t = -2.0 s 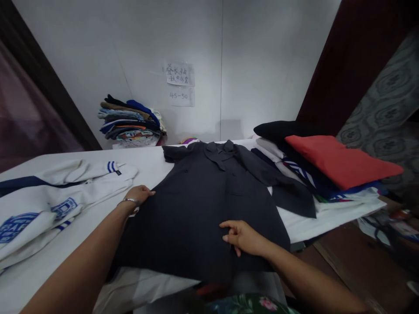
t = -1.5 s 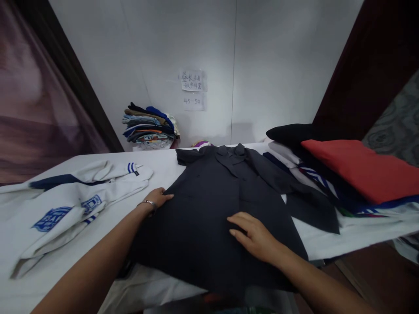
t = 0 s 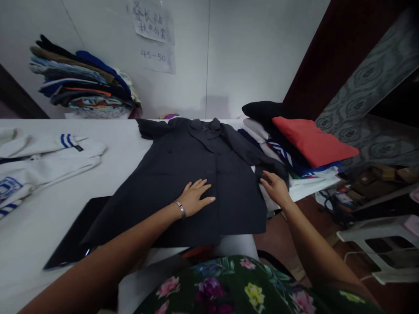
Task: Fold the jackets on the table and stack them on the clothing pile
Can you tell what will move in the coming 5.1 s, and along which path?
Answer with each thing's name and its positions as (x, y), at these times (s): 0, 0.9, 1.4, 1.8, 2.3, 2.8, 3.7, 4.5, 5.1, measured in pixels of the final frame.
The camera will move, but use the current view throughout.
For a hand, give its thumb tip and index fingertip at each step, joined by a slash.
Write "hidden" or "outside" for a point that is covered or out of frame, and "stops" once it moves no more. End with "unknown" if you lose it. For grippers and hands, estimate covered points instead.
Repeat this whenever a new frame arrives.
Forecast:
left hand: (213, 199)/(211, 187) (183, 185)/(185, 197) (205, 224)/(208, 206) (206, 238)/(213, 216) (206, 240)/(213, 221) (210, 241)/(216, 220) (144, 171)/(139, 173) (175, 179)/(171, 169) (174, 178)/(170, 169)
right hand: (263, 179)/(262, 171) (245, 202)/(241, 190) (211, 248)/(200, 243) (222, 182)/(217, 179) (207, 144)/(208, 147) (207, 143)/(208, 143) (191, 159)/(192, 153) (244, 160)/(241, 154) (282, 180)/(287, 173)

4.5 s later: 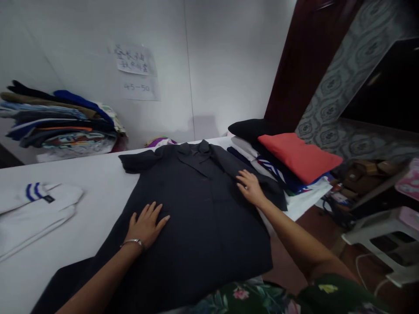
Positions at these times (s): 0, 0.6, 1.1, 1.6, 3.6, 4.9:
dark gray blazer jacket: (195, 201) (194, 201) (196, 201) (199, 200) (174, 212) (178, 200)
left hand: (167, 217)/(162, 206) (166, 217)/(161, 205) (164, 217)/(159, 206) (233, 208)/(232, 204) (136, 117)/(139, 119) (170, 200)/(167, 198)
right hand: (238, 184)/(235, 177) (280, 201)/(283, 191) (283, 203)/(288, 199) (282, 203)/(285, 202) (181, 249)/(174, 241) (198, 157)/(197, 158)

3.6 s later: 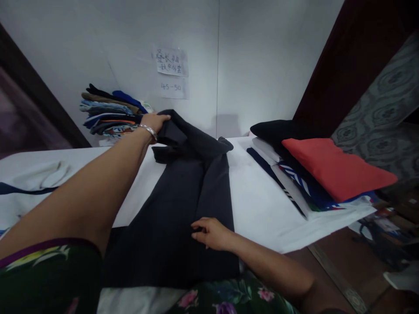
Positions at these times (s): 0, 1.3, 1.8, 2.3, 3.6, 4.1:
dark gray blazer jacket: (190, 202) (194, 192) (196, 191) stops
left hand: (168, 114)/(169, 116) (188, 191)/(186, 189) (187, 191)/(188, 186) (196, 206)/(201, 204) (221, 230)/(220, 205) (222, 228)/(221, 205)
right hand: (192, 237)/(188, 229) (217, 154)/(216, 156) unknown

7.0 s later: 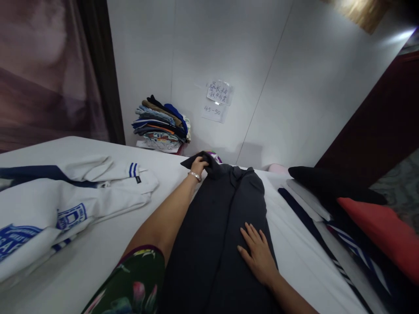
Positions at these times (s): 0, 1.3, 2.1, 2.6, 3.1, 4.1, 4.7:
dark gray blazer jacket: (226, 225) (228, 246) (248, 246) (247, 242) (240, 229) (234, 219) (234, 225)
left hand: (211, 160)/(209, 157) (188, 236)/(187, 223) (270, 266)/(260, 248) (225, 191)/(234, 196) (242, 180)/(242, 182) (228, 186)/(230, 185) (254, 223)/(248, 208)
right hand: (240, 247)/(240, 228) (276, 205)/(278, 199) (313, 133)/(316, 130) (330, 270)/(336, 279) outside (254, 194)/(256, 195) (239, 175)/(240, 163)

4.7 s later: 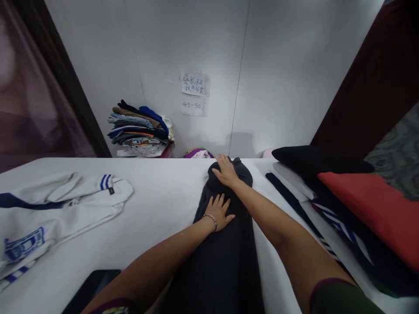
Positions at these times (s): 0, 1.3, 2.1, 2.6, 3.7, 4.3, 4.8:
dark gray blazer jacket: (224, 216) (224, 216) (221, 230) (223, 234) (223, 238) (224, 243) (225, 248)
left hand: (235, 216)/(230, 201) (226, 233)/(224, 217) (191, 282)/(187, 259) (188, 290)/(188, 266) (191, 282)/(188, 258) (189, 286)/(187, 253) (190, 289)/(187, 253)
right hand: (214, 169)/(215, 156) (238, 246)/(236, 227) (240, 287)/(233, 263) (256, 291)/(252, 283) (262, 246)/(259, 246) (256, 227)/(254, 227) (263, 231)/(261, 232)

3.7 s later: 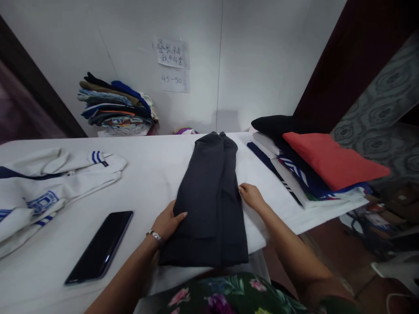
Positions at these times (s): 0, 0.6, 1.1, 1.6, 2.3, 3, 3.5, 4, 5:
dark gray blazer jacket: (209, 189) (210, 191) (211, 192) (209, 193) (171, 202) (182, 185) (183, 181) (197, 193) (197, 193)
left hand: (186, 211)/(183, 202) (185, 214)/(181, 198) (186, 215)/(181, 198) (187, 213)/(185, 203) (126, 219)/(137, 207) (114, 224)/(127, 214) (134, 180)/(143, 180) (150, 173)/(157, 164) (177, 188)/(173, 179)
right hand: (238, 188)/(237, 190) (235, 179)/(234, 181) (240, 181)/(239, 184) (233, 182)/(242, 172) (200, 220)/(212, 194) (226, 150)/(228, 152) (268, 180)/(269, 177) (245, 165)/(245, 155) (222, 172)/(221, 164)

